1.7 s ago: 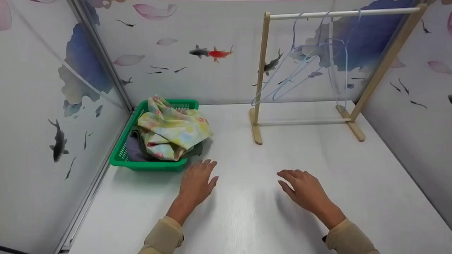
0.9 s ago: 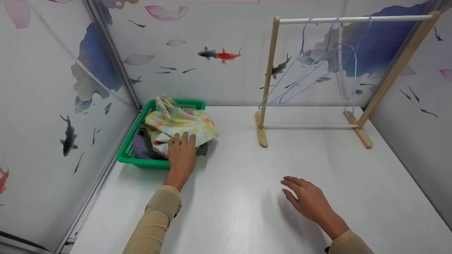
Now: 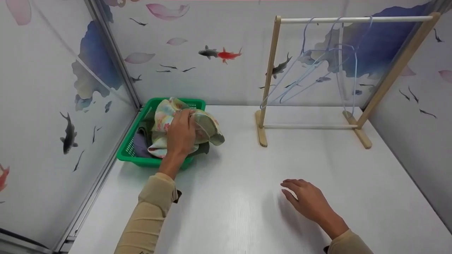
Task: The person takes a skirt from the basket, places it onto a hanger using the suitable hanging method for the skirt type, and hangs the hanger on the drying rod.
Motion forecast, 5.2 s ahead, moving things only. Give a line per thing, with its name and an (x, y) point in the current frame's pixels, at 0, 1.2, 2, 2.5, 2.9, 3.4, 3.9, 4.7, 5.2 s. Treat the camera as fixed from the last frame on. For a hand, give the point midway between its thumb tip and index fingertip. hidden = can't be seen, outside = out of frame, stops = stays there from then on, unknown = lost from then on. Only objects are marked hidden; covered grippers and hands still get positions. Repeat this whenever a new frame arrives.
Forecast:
yellow floral skirt: (185, 129) (209, 144) (218, 177) (225, 176) (222, 179) (231, 180) (259, 186) (264, 186) (281, 196)
left hand: (199, 115) (228, 107) (237, 108) (234, 110) (223, 107) (199, 109) (200, 118) (195, 131) (207, 138)
right hand: (284, 189) (269, 187) (258, 201) (263, 199) (271, 200) (308, 178) (343, 160) (358, 153) (392, 155)

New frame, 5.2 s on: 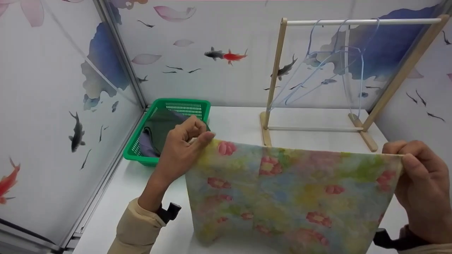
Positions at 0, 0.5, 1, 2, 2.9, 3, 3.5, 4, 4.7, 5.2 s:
yellow floral skirt: (286, 198) (277, 199) (286, 194) (293, 205) (277, 189) (276, 190) (271, 189) (266, 189) (265, 187) (261, 183)
left hand: (213, 138) (218, 148) (211, 150) (202, 160) (240, 183) (237, 187) (235, 179) (240, 184) unknown
right hand: (398, 158) (368, 166) (384, 167) (410, 171) (345, 196) (346, 198) (344, 206) (336, 223) (328, 227) (322, 230)

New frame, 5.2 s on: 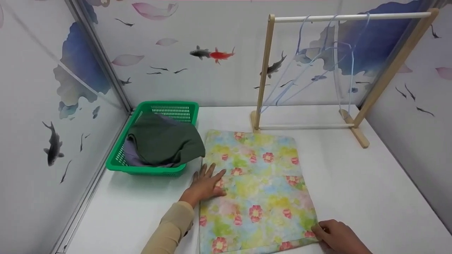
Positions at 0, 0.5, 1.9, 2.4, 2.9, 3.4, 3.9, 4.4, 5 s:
left hand: (229, 181) (226, 178) (229, 202) (228, 203) (231, 207) stops
right hand: (318, 233) (316, 231) (299, 219) (299, 220) (298, 221) (297, 221) (296, 221) (290, 211) (275, 172)

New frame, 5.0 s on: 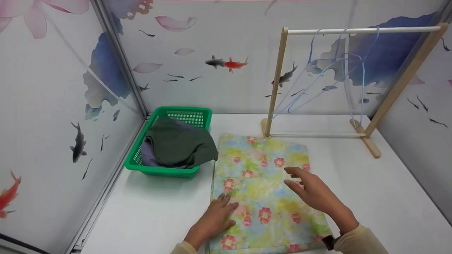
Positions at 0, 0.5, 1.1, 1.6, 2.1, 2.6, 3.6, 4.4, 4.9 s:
light blue wire hanger: (305, 78) (305, 78) (305, 78) (305, 78) (304, 78) (302, 79) (300, 78) (307, 64) (308, 68)
right hand: (287, 176) (274, 148) (277, 117) (274, 113) unknown

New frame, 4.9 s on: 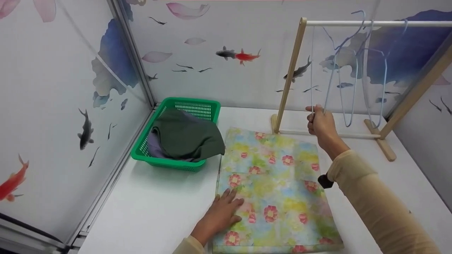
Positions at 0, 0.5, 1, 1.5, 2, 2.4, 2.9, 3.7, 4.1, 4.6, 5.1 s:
light blue wire hanger: (325, 64) (324, 88) (323, 117) (319, 137) (320, 145) (320, 149) (324, 152) (329, 159) (330, 161) (332, 164) (334, 168)
right hand: (313, 108) (317, 132) (320, 158) (324, 176) (326, 185) (328, 188) (330, 191) (334, 199) (336, 202) (336, 205) (338, 209)

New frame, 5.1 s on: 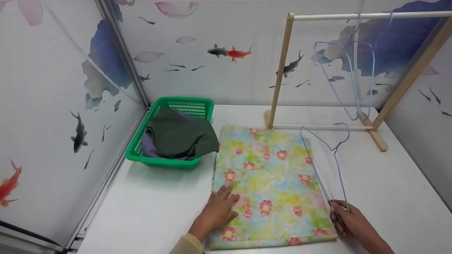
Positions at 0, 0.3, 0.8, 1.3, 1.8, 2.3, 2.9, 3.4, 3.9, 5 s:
light blue wire hanger: (327, 160) (327, 163) (327, 164) (345, 167) (342, 167) (338, 170) (336, 175) (332, 179) (329, 181) (324, 178)
right hand: (332, 201) (333, 205) (336, 207) (345, 207) (344, 209) (341, 214) (341, 223) (339, 234) (332, 239) (314, 229)

